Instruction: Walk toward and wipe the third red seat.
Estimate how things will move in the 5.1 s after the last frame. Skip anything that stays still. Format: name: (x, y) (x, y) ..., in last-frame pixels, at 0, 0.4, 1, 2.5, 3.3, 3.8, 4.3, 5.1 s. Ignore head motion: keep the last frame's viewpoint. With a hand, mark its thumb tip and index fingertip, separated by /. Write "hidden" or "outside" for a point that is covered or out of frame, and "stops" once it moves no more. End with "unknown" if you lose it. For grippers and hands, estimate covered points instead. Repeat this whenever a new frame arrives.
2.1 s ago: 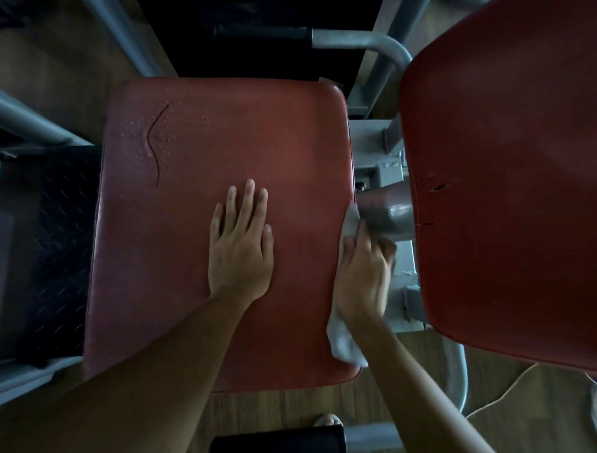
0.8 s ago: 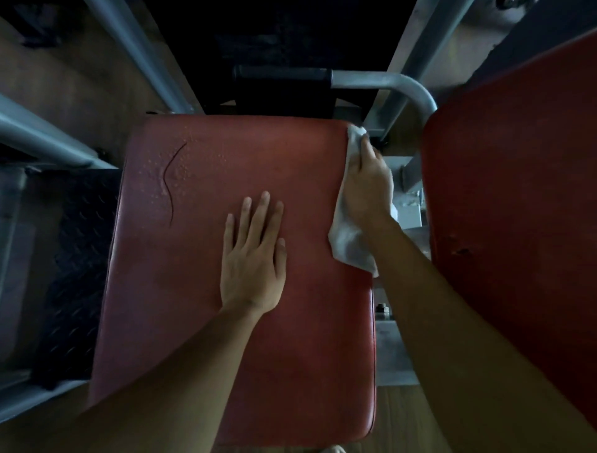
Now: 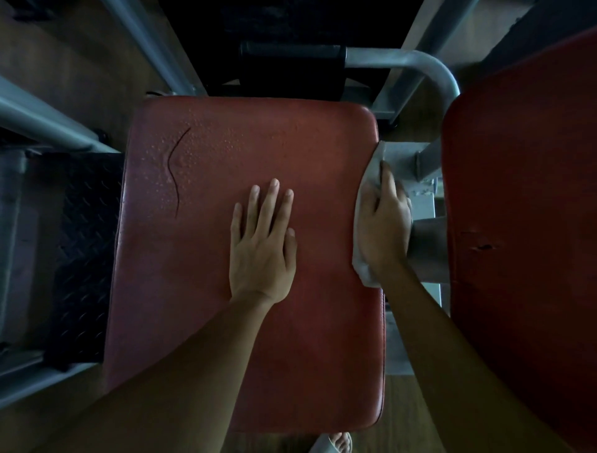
light grey cleaning cloth: (373, 217) (372, 182) (373, 186) (228, 158) (215, 206) (221, 223) (214, 204) (203, 253)
left hand: (285, 227)/(282, 190) (285, 228)/(282, 191) (287, 228)/(283, 191) (139, 288)/(113, 260) (126, 290)/(107, 262) (129, 289)/(108, 262) (124, 291)/(108, 263) (116, 301)/(102, 275)
right hand: (372, 184)/(388, 161) (373, 146)/(384, 128) (371, 156)/(386, 134) (180, 144)/(181, 121) (186, 215)/(175, 203) (204, 247)/(185, 239) (195, 216)/(176, 200) (176, 260)/(152, 247)

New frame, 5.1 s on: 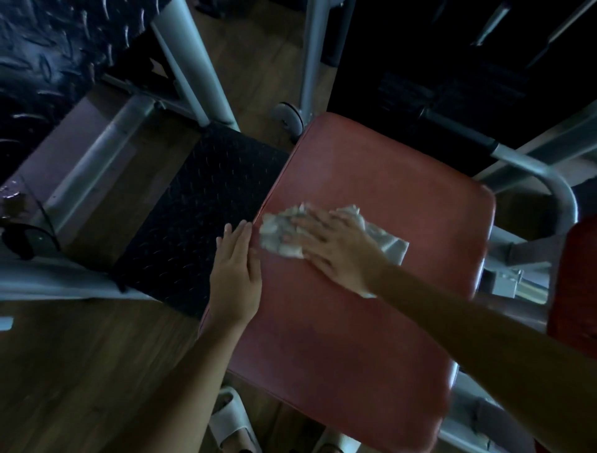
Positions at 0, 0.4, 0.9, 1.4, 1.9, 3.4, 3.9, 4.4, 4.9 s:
light grey cleaning cloth: (331, 243) (317, 227) (433, 216) (468, 212) (485, 213) (445, 189) (417, 179) (413, 178) (404, 176)
left hand: (247, 249)/(243, 224) (252, 279)/(242, 248) (346, 182)/(346, 161) (352, 167)/(352, 142) (353, 166)/(354, 140) (358, 169)/(353, 142) (346, 171)/(337, 137) stops
right hand: (308, 239)/(291, 220) (295, 239)/(280, 222) (418, 201)/(421, 183) (455, 166)/(457, 163) (478, 174)/(471, 167) (424, 152)/(419, 146) (393, 135)/(389, 132) (394, 136)/(390, 135) (379, 133)/(378, 130)

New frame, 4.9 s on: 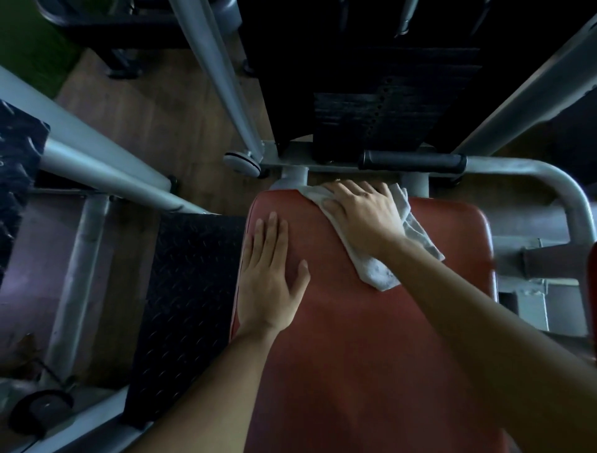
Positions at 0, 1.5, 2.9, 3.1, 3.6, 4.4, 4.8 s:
light grey cleaning cloth: (371, 234) (328, 254) (290, 229) (295, 220) (281, 213) (287, 219) (289, 219)
left hand: (300, 258)/(278, 223) (262, 246)/(268, 225) (309, 207)/(328, 185) (336, 194)/(345, 190) (317, 189)/(327, 189) (325, 191)/(327, 188) (336, 192)/(341, 189)
right hand: (325, 200)/(325, 187) (330, 243)/(332, 212) (367, 253)/(396, 223) (366, 253)/(387, 219) stops

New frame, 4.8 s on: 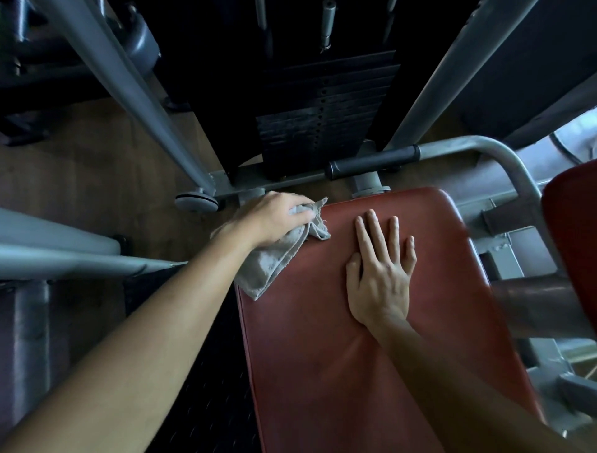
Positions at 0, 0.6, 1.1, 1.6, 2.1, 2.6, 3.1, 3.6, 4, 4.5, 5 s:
light grey cleaning cloth: (273, 248) (268, 266) (296, 374) outside outside outside outside outside outside outside outside
left hand: (313, 209)/(315, 204) (309, 272)/(291, 224) (345, 395)/(311, 334) outside outside/(276, 440) outside/(280, 449) outside outside outside outside outside
right hand: (360, 256)/(364, 219) (360, 256)/(361, 221) (381, 382)/(372, 344) outside outside outside outside outside outside outside outside

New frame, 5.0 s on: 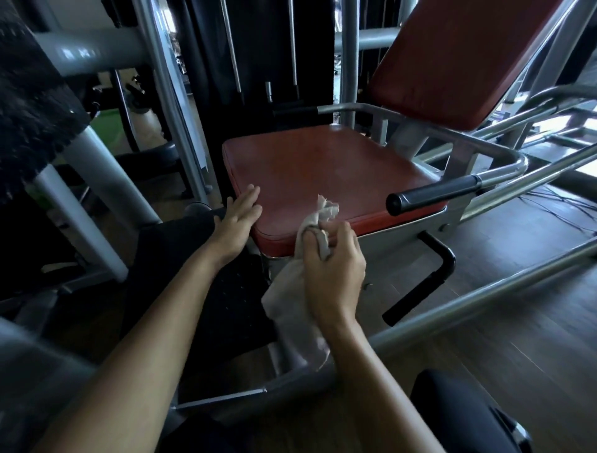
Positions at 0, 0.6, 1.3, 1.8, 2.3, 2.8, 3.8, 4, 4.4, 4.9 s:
light grey cleaning cloth: (298, 280) (291, 222) (277, 227) (211, 257) (228, 277) (230, 242) (256, 258) (266, 268) (268, 270) (265, 263)
left hand: (258, 204)/(258, 188) (253, 182)/(254, 178) (286, 193)/(278, 180) (188, 238)/(195, 226) (200, 248)/(221, 251) (224, 233)/(214, 220) (247, 244)/(248, 225) (247, 238)/(246, 219) (247, 238)/(247, 221) (242, 229)/(243, 213)
right hand: (314, 228)/(318, 230) (302, 178)/(300, 156) (314, 172)/(304, 167) (263, 203)/(260, 194) (263, 206)/(255, 188) (262, 204)/(255, 189) (262, 200)/(259, 184) (262, 198)/(259, 183) (263, 199)/(257, 184) (260, 192)/(252, 184)

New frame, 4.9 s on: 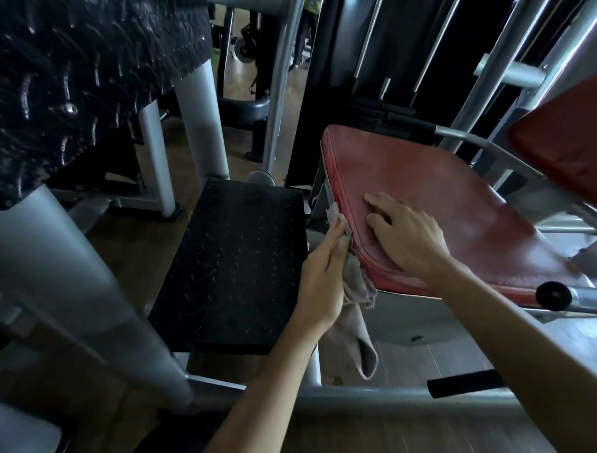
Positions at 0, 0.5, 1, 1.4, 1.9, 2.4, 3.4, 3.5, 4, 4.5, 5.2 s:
light grey cleaning cloth: (351, 285) (330, 231) (329, 226) (330, 220) (332, 230) (336, 240) (336, 205) (331, 198) (333, 202) (333, 204) (328, 191)
left hand: (343, 238)/(345, 218) (333, 206)/(337, 193) (334, 206)/(337, 191) (334, 199)/(338, 186) (332, 206)/(336, 192) (333, 212)/(336, 196) (331, 189)/(333, 180) (331, 182)/(333, 176) (332, 185)/(333, 177) (329, 189)/(329, 182) (330, 168)/(328, 167)
right hand: (376, 204)/(365, 190) (365, 188)/(362, 169) (365, 186)/(361, 167) (364, 187)/(360, 167) (365, 187)/(360, 167) (361, 180)/(357, 170) (355, 164)/(358, 148) (355, 165)/(358, 149) (356, 165)/(359, 149) (355, 166)/(359, 150) (355, 165)/(359, 156)

